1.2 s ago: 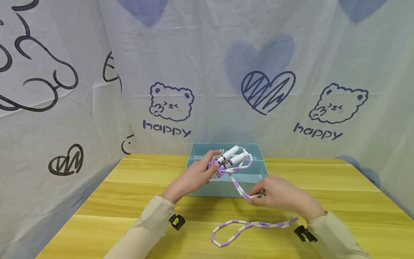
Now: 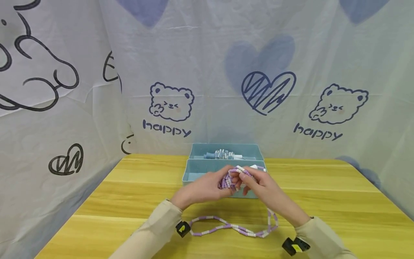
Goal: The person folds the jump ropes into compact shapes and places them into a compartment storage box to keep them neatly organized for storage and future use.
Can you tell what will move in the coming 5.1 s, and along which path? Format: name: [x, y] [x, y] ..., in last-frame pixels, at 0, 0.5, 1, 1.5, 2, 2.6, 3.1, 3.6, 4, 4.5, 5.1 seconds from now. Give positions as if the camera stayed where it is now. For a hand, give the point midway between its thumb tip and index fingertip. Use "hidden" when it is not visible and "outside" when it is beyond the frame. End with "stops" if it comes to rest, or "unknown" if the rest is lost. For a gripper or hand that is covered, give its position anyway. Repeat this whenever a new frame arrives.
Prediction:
purple and white beaded jump rope: [232, 179] [232, 181] [241, 186] [241, 188] [246, 195] [234, 173] [232, 165] [234, 180] [233, 181] [234, 182] [240, 189]
left hand: [234, 180] [232, 182] [228, 184] [233, 184] [245, 184] [230, 169] [227, 163] [236, 178] [236, 184] [235, 185] [233, 185]
right hand: [234, 174] [239, 177] [255, 172] [264, 167] [272, 168] [256, 185] [247, 194] [238, 187] [235, 185] [236, 177] [255, 166]

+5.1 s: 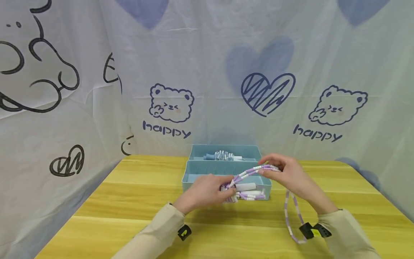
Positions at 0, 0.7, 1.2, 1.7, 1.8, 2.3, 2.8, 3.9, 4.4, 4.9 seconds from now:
purple and white beaded jump rope: [239, 190] [243, 190] [234, 174] [233, 171] [232, 171] [234, 178] [239, 182] [241, 180] [229, 166] [226, 172]
left hand: [233, 186] [239, 181] [230, 171] [228, 167] [227, 168] [232, 172] [234, 177] [235, 176] [224, 161] [224, 162]
right hand: [255, 167] [262, 167] [251, 183] [242, 200] [243, 201] [237, 181] [243, 167] [254, 173] [244, 169] [240, 170]

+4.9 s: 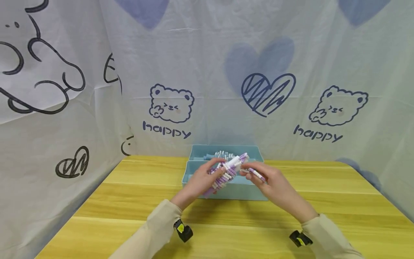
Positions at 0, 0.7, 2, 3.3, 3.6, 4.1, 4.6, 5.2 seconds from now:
purple and white beaded jump rope: [226, 172] [229, 174] [238, 167] [237, 172] [237, 173] [235, 173] [231, 174] [222, 163]
left hand: [224, 162] [226, 163] [231, 165] [233, 171] [233, 171] [235, 175] [233, 175] [219, 157]
right hand: [240, 170] [245, 170] [250, 165] [246, 165] [245, 170] [245, 176] [242, 175] [236, 174]

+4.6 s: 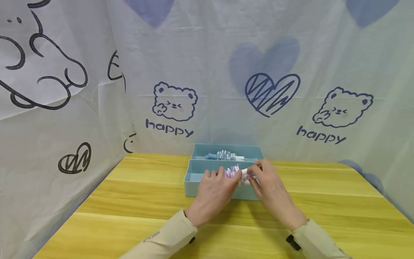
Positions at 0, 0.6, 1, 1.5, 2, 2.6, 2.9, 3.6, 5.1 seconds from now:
purple and white beaded jump rope: [234, 173] [225, 162] [226, 166] [227, 165] [227, 160] [220, 157] [210, 157] [227, 181] [228, 167]
left hand: [236, 175] [222, 156] [218, 153] [220, 153] [229, 158] [220, 158] [209, 160] [220, 181] [222, 166]
right hand: [245, 174] [239, 173] [228, 180] [227, 182] [228, 178] [226, 183] [243, 169] [244, 155] [247, 154]

